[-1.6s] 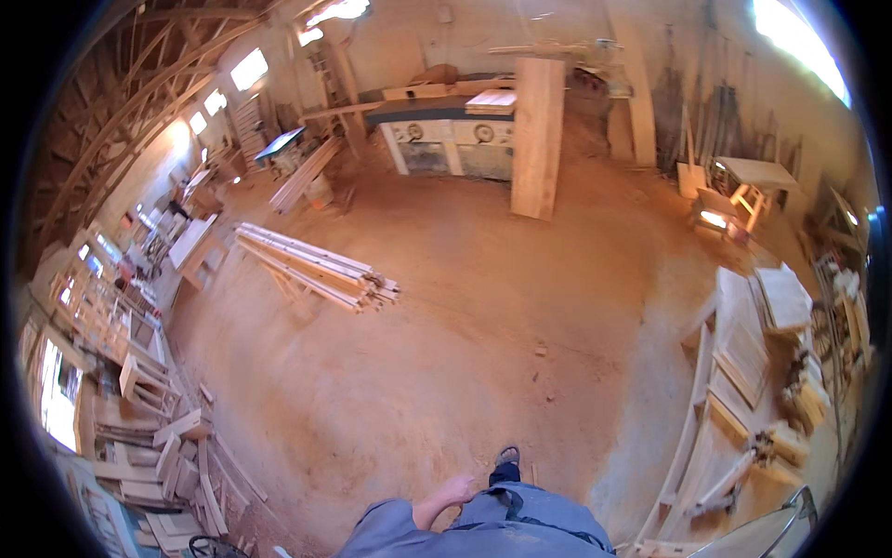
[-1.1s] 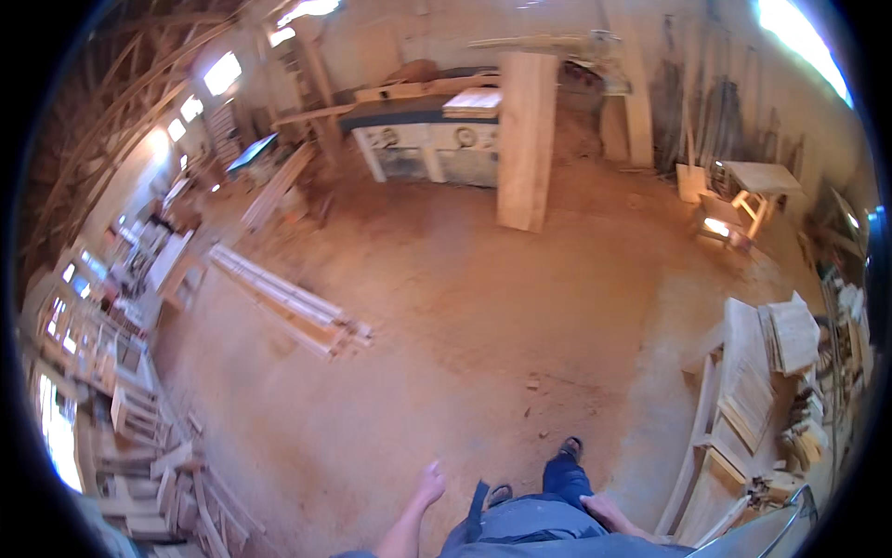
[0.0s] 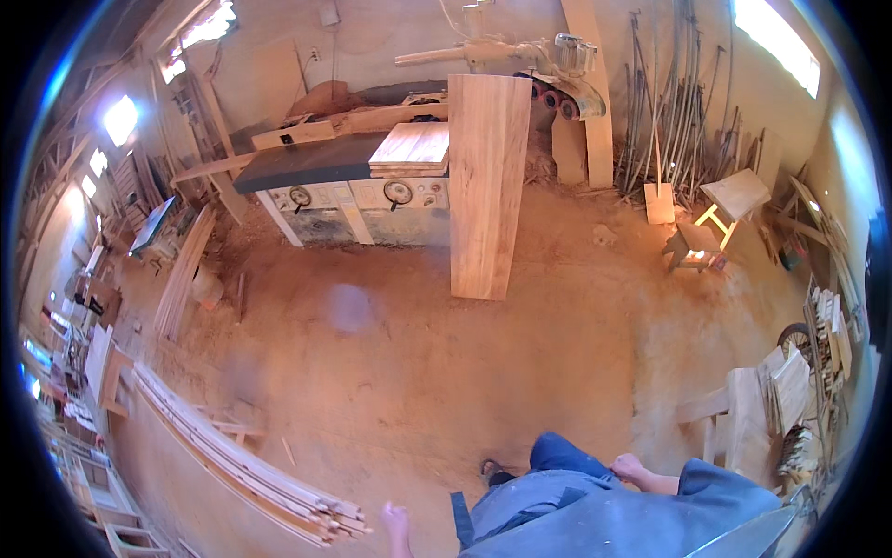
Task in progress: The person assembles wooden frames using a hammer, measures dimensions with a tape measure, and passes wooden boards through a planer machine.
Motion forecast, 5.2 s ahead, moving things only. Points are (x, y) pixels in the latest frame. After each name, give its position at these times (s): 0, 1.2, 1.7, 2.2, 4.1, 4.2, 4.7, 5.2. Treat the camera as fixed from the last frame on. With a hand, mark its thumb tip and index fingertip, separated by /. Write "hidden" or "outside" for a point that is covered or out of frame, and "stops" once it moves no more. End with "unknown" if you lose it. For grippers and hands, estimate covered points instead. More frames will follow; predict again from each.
yellow tape measure: hidden (414, 124) (414, 124) hidden outside outside outside outside
left hand: (401, 510)/(393, 503) (316, 253)/(315, 256) (408, 134)/(406, 133) (425, 133)/(421, 140) (470, 546)/(477, 554) outside outside/(667, 557) outside
right hand: (606, 472)/(613, 478) (420, 166)/(428, 158) (410, 165)/(423, 155) (413, 170)/(426, 162) (467, 548)/(475, 543) outside outside unknown

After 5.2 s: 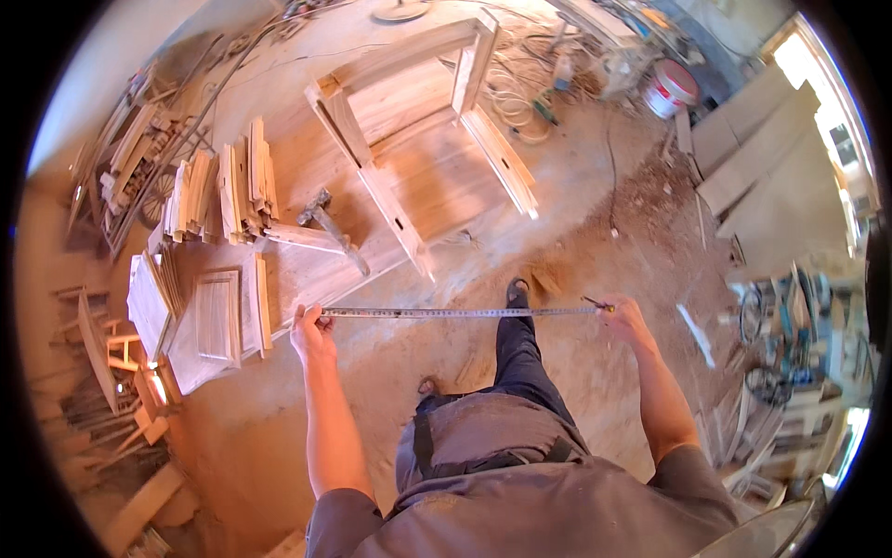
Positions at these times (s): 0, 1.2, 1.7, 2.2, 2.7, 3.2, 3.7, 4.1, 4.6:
yellow tape measure: (460, 312) (414, 156) (415, 155) (411, 178) (381, 178) (388, 177) (377, 174) stops
left hand: (316, 306)/(305, 300) (355, 189)/(353, 193) (339, 198)/(338, 201) (283, 254)/(288, 247) (348, 195)/(351, 195) (309, 227)/(312, 226) (355, 192)/(353, 195) (369, 176)/(363, 180) (374, 171)/(368, 176)
right hand: (599, 311)/(601, 308) (506, 115)/(511, 115) (497, 117)/(501, 116) (512, 119)/(512, 119) (463, 135)/(466, 137) (506, 117)/(510, 115) (478, 122)/(485, 124) (468, 126)/(476, 128) (469, 126)/(477, 127)

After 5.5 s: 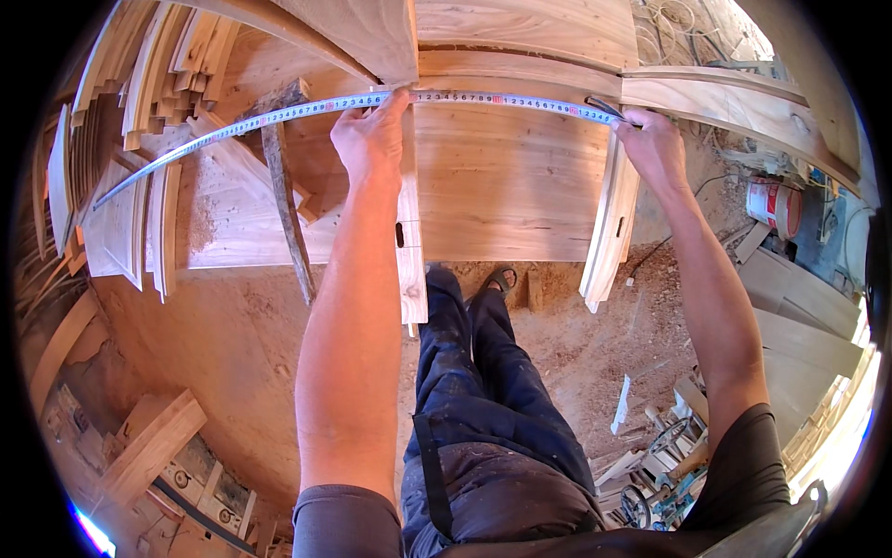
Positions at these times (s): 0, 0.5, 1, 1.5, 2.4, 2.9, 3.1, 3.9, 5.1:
yellow tape measure: (390, 98) (387, 99) (435, 98) (491, 97) (505, 98) (508, 98) (508, 97) (509, 99) (420, 99)
left hand: (408, 92)/(391, 102) (406, 93)/(392, 103) (390, 96)/(373, 97) (380, 95)/(371, 94) (371, 94)/(358, 98) (367, 96)/(353, 99) (364, 96)/(353, 100) (348, 100)/(344, 100) (397, 98)/(378, 96)
right hand: (616, 121)/(621, 125) (615, 121)/(620, 126) (610, 121)/(612, 117) (653, 123)/(656, 119) (663, 128)/(660, 127) (662, 126)/(659, 126) (660, 125)/(658, 125) (659, 126)/(656, 126) (672, 129)/(673, 124)

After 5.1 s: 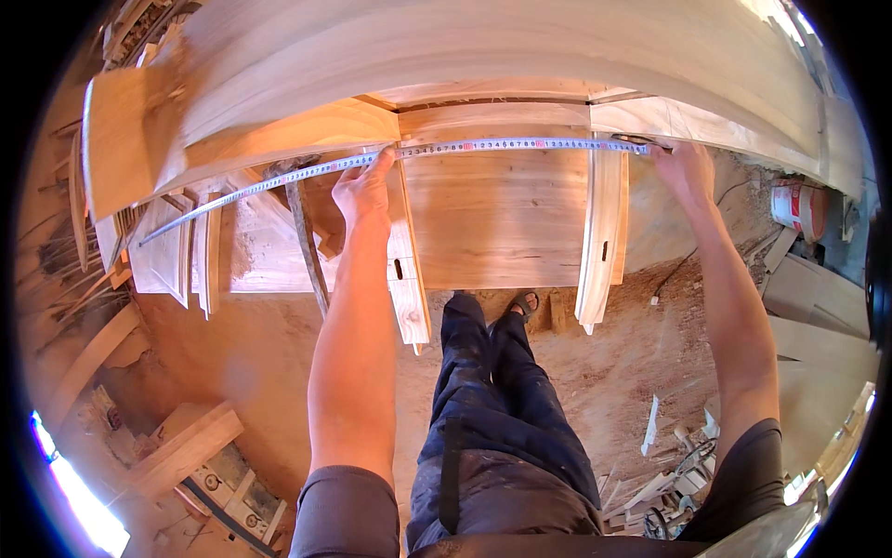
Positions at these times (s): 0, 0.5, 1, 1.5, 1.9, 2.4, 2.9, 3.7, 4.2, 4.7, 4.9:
yellow tape measure: (411, 151) (383, 255) (372, 434) (479, 480) (384, 471) (310, 454) (236, 495) (215, 517) (189, 497) stops
left hand: (392, 151)/(379, 149) (363, 230)/(369, 223) (393, 415)/(393, 402) (411, 483)/(414, 476) (342, 517)/(341, 503) (333, 518)/(338, 508) (358, 512)/(363, 509) (284, 539)/(290, 538) (286, 533)/(287, 532) (267, 523)/(266, 520) (266, 523)/(264, 519)
right hand: (656, 147)/(659, 141) (641, 304)/(642, 294) (525, 433)/(523, 421) (524, 436)/(532, 430) (429, 433)/(434, 433) (303, 446)/(306, 446) (239, 495)/(240, 490) (218, 518)/(218, 515) (209, 506)/(204, 505) (240, 532)/(237, 531) (239, 531)/(237, 531)

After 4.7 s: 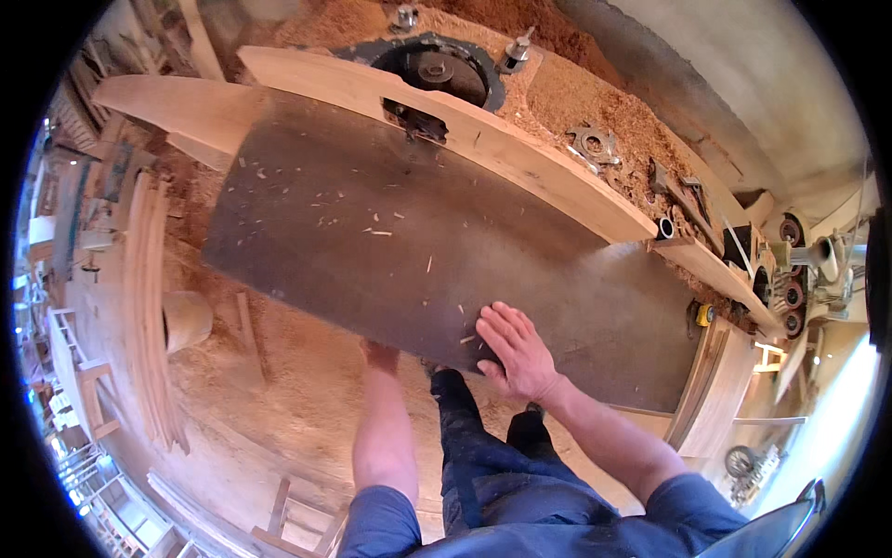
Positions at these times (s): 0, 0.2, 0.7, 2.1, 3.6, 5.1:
square wooden panel: (719, 391) (719, 391) (719, 391) (719, 391) (702, 417) (629, 453)
left hand: (373, 316)/(379, 304) (372, 306)/(379, 293) (359, 307)/(368, 293) (350, 300)/(365, 281) (650, 428)/(654, 414) (577, 456)/(581, 435)
right hand: (487, 365)/(481, 323) (493, 365)/(484, 329) (494, 361)/(485, 329) (491, 359)/(481, 325) (693, 456)/(694, 446) (675, 406)/(687, 391)

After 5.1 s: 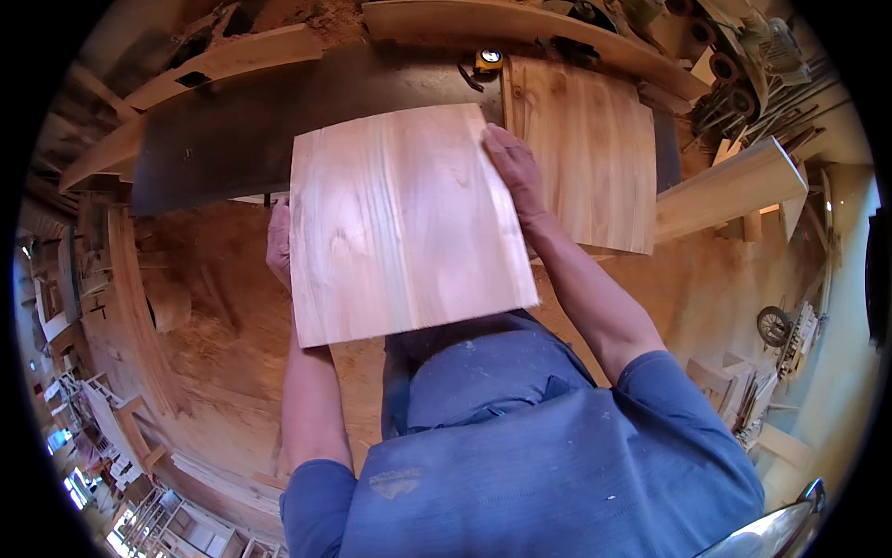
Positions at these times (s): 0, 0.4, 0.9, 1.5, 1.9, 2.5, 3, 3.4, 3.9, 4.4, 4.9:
square wooden panel: (407, 223) (408, 227) (381, 227) (349, 197) (275, 131) (265, 121) (244, 121) (266, 107) (261, 97) (253, 118) (242, 102)
left hand: (290, 217)/(295, 198) (308, 234)/(322, 216) (310, 268)/(350, 246) (303, 264)/(294, 242) (271, 218)/(258, 182) (286, 221)/(290, 185) (267, 205)/(278, 210) (240, 187)/(251, 195) (248, 132)/(224, 130) (229, 185)/(209, 198) (221, 163)/(213, 173)
right hand: (492, 165)/(485, 134) (498, 191)/(494, 160) (514, 273)/(523, 244) (486, 252)/(479, 236) (480, 205)/(467, 200) (420, 192)/(425, 192) (370, 139)/(356, 112) (330, 123)/(322, 96) (328, 126)/(319, 101) (308, 166)/(298, 141) (329, 158)/(317, 128)

